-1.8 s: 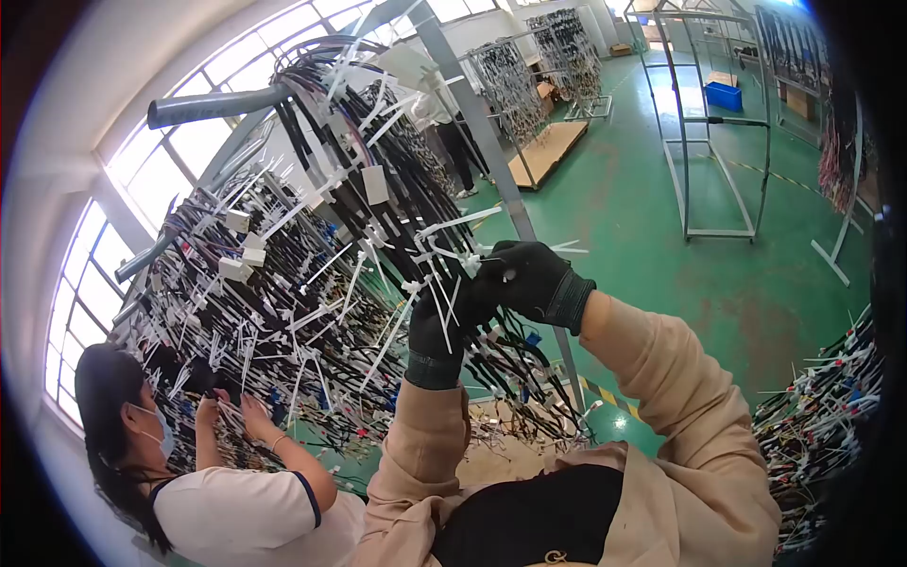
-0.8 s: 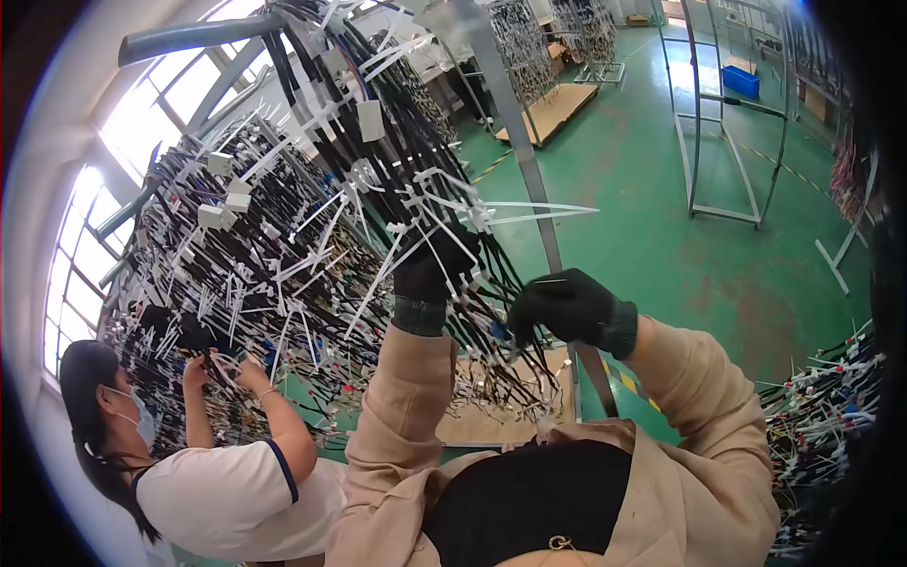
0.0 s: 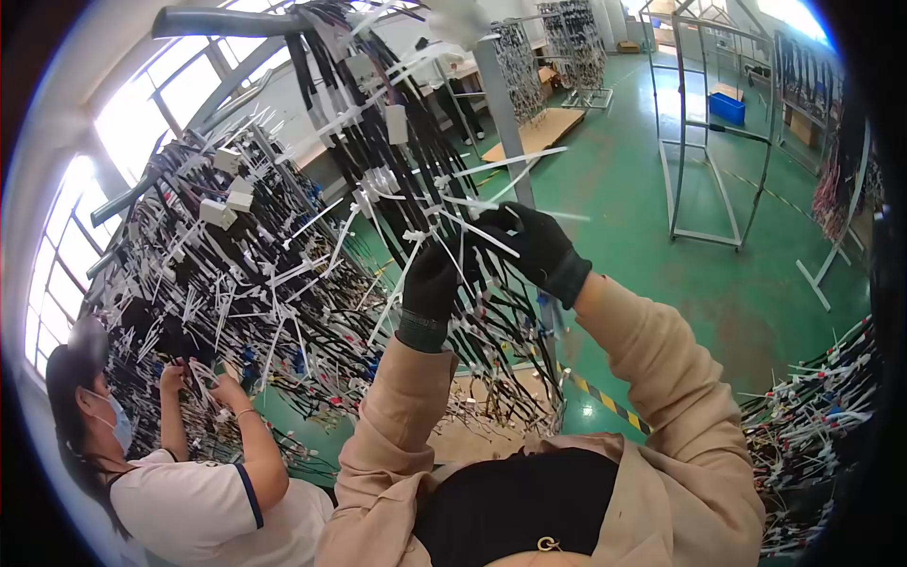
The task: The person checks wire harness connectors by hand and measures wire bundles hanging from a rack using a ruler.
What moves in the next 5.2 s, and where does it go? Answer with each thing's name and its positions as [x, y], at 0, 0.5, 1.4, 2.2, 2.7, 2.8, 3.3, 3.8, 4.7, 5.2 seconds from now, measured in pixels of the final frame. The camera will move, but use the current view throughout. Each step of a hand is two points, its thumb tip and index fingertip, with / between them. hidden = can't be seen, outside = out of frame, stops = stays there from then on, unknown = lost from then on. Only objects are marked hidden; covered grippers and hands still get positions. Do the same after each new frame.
black wire harness bundle with white ties and connectors: [465, 248] [456, 264] [451, 259] [457, 258] [470, 257] [467, 257] [463, 271] [460, 258] [486, 283] [496, 278]
long steel ruler: [558, 333] [560, 359] [548, 352] [551, 354] [555, 354] [554, 356] [532, 357] [536, 359] [573, 354] [593, 349]
left hand: [459, 256]/[466, 238] [448, 258]/[443, 240] [437, 250]/[435, 238] [435, 240]/[437, 233] [440, 232]/[438, 222] [440, 227]/[441, 222] [443, 276]/[446, 268] [439, 250]/[438, 241] [480, 247]/[497, 233] [495, 256]/[500, 245]
right hand: [482, 235]/[485, 223] [473, 241]/[480, 234] [460, 258]/[460, 259] [469, 282]/[469, 271] [473, 281]/[466, 267] [470, 282]/[461, 263] [469, 286]/[462, 274] [471, 292]/[464, 281] [513, 285]/[496, 275] [522, 281]/[515, 282]

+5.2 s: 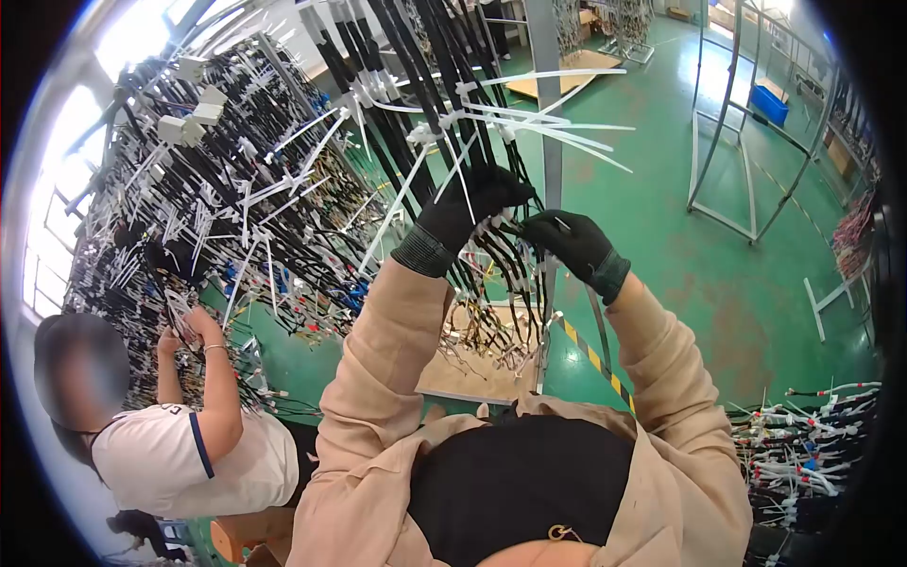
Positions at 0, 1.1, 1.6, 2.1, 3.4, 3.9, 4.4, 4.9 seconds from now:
black wire harness bundle with white ties and connectors: [503, 220] [487, 241] [483, 255] [487, 257] [484, 246] [499, 242] [503, 238] [510, 244]
long steel ruler: [599, 323] hidden hidden hidden [541, 364] [552, 374] [562, 382] hidden
left hand: [507, 195]/[515, 182] [480, 266]/[469, 238] [461, 278]/[463, 253] [463, 285]/[462, 257] [478, 304]/[484, 274] [492, 297]/[506, 272] [517, 284]/[522, 267] [528, 294]/[536, 277]
right hand: [533, 228]/[525, 226] [493, 256]/[505, 242] [479, 276]/[481, 256] [478, 279]/[484, 265] [509, 282]/[509, 272] [540, 296]/[539, 272] [535, 305]/[535, 281] [528, 311]/[535, 291]

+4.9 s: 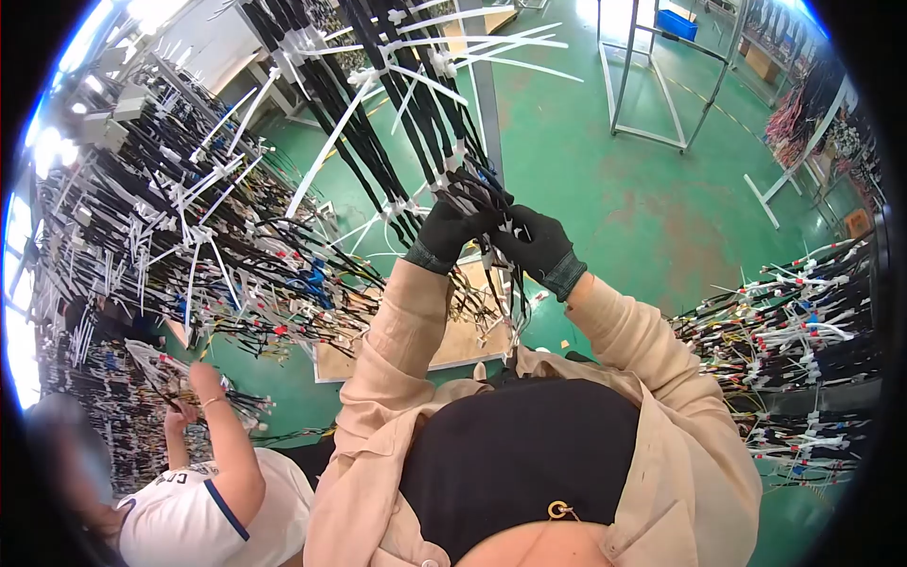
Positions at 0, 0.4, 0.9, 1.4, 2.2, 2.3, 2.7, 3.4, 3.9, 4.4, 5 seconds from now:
black wire harness bundle with white ties and connectors: [462, 173] [471, 166] [466, 166] [444, 186] [443, 213] [449, 215] [461, 220] [454, 220] [458, 216] [455, 212] [446, 208]
long steel ruler: hidden hidden hidden [549, 300] hidden hidden hidden hidden hidden [642, 297] [629, 271]
left hand: [495, 216]/[498, 198] [495, 205]/[497, 189] [495, 200]/[494, 190] [451, 234]/[448, 238] [454, 275]/[462, 274] [459, 281]/[465, 287] [475, 295]/[464, 301] [473, 291]/[472, 301] [478, 285]/[484, 295] [470, 274]/[477, 287] [453, 273]/[464, 282]
right hand: [499, 236]/[499, 215] [511, 227]/[508, 212] [507, 225]/[508, 209] [499, 239]/[499, 226] [477, 342]/[480, 328] [478, 346]/[483, 333] [496, 339]/[495, 322] [507, 342]/[505, 326] [508, 343]/[503, 325] [742, 149]/[719, 141] [668, 130]/[654, 136]

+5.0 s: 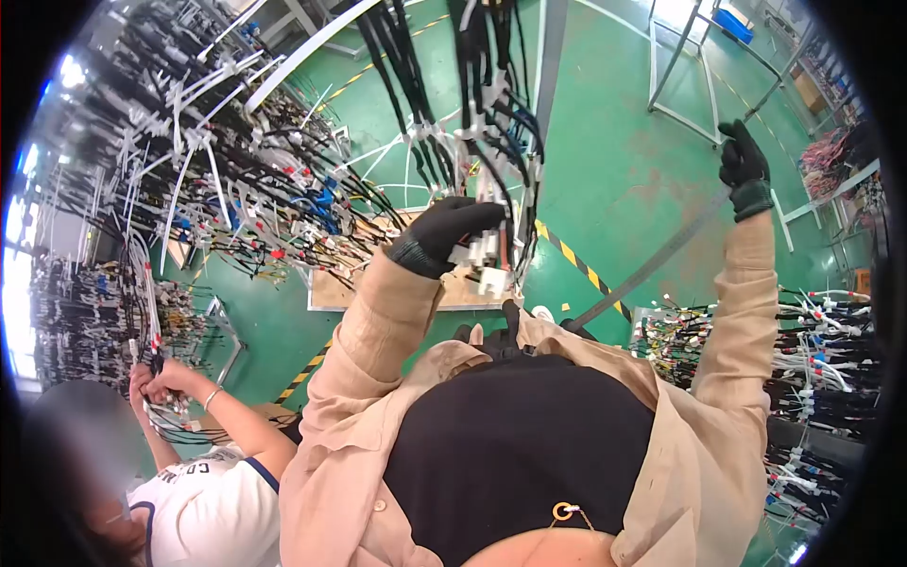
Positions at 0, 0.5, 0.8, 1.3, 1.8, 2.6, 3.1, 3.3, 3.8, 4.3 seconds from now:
black wire harness bundle with white ties and connectors: [493, 139] [468, 132] [455, 128] [452, 151] [505, 205] [525, 256] [491, 226] [469, 225] [489, 282] [469, 311]
long steel ruler: [666, 252] [662, 242] hidden hidden hidden [527, 434] [599, 434] [606, 444] [604, 446] [622, 448]
left hand: [490, 214]/[499, 226] [465, 202]/[493, 199] [465, 196]/[487, 196] [437, 226]/[458, 221] [496, 352]/[515, 318] [547, 386]/[550, 377] [508, 338]/[525, 350] [505, 322]/[522, 342] [522, 338]/[522, 380] [504, 355]/[511, 393]
right hand: [736, 123]/[720, 124] [626, 172]/[612, 169] [551, 240]/[527, 207] [535, 284]/[511, 265] [496, 325]/[493, 318] [507, 345]/[487, 334] [594, 384]/[584, 382] [589, 408]/[587, 401] [596, 423]/[607, 402] [560, 438]/[581, 402]

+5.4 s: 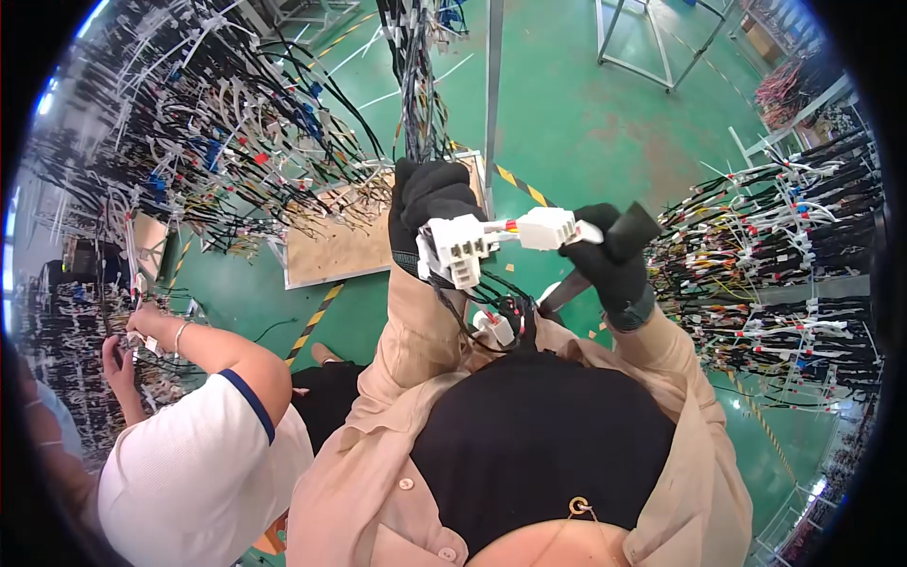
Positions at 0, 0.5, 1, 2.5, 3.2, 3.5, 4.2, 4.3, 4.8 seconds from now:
black wire harness bundle with white ties and connectors: [419, 120] [439, 93] [467, 91] [444, 87] [469, 68] [468, 70] [485, 53] [514, 50] [616, 96]
long steel ruler: [588, 269] [621, 263] [615, 276] [651, 265] [661, 232] [671, 237] [650, 290] [667, 307] [691, 292]
left hand: [403, 166]/[407, 202] [413, 171]/[416, 204] [431, 171]/[429, 202] [455, 127]/[467, 121] [439, 109]/[454, 102] [437, 107]/[455, 101] [427, 27]/[449, 21] [453, 30]/[475, 24] [573, 96]/[580, 112]
right hand: [567, 248]/[569, 228] [559, 269]/[564, 220] [522, 291]/[508, 212] [583, 260]/[590, 224] [595, 261]/[596, 160] [628, 240]/[599, 176] [634, 264]/[598, 270] [650, 288]/[626, 284] [687, 256]/[673, 251]

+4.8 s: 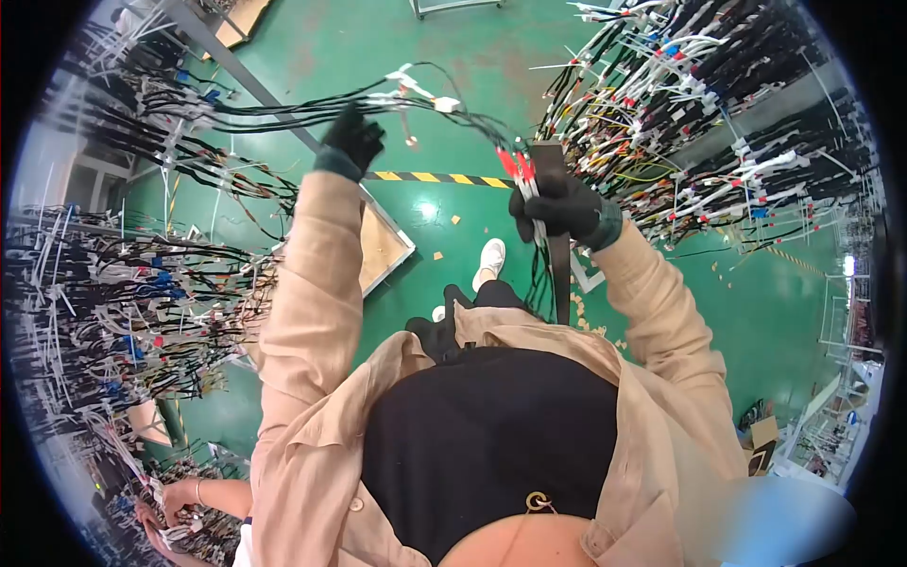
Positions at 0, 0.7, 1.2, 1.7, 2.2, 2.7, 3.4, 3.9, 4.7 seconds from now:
black wire harness bundle with white ties and connectors: [347, 102] [310, 165] [295, 198] [291, 195] [283, 209] [242, 212] [195, 145] [181, 130] [111, 85]
long steel ruler: [558, 244] [460, 212] [470, 197] [473, 192] [472, 189] [482, 258] [490, 315] [394, 210] [85, 219]
left hand: [348, 106]/[369, 111] [267, 296]/[358, 258] [246, 345]/[371, 329] [226, 354]/[363, 349] [270, 360]/[410, 364] [385, 281]/[399, 268] [385, 259]/[388, 250] [283, 238]/[262, 220] unknown
right hand: [529, 210]/[516, 210] [397, 90]/[394, 103] [409, 120]/[413, 143] [415, 130]/[421, 144] [414, 125]/[424, 147] [489, 294]/[494, 293] [481, 311]/[478, 305] [339, 177]/[329, 186] [45, 229]/[45, 226]

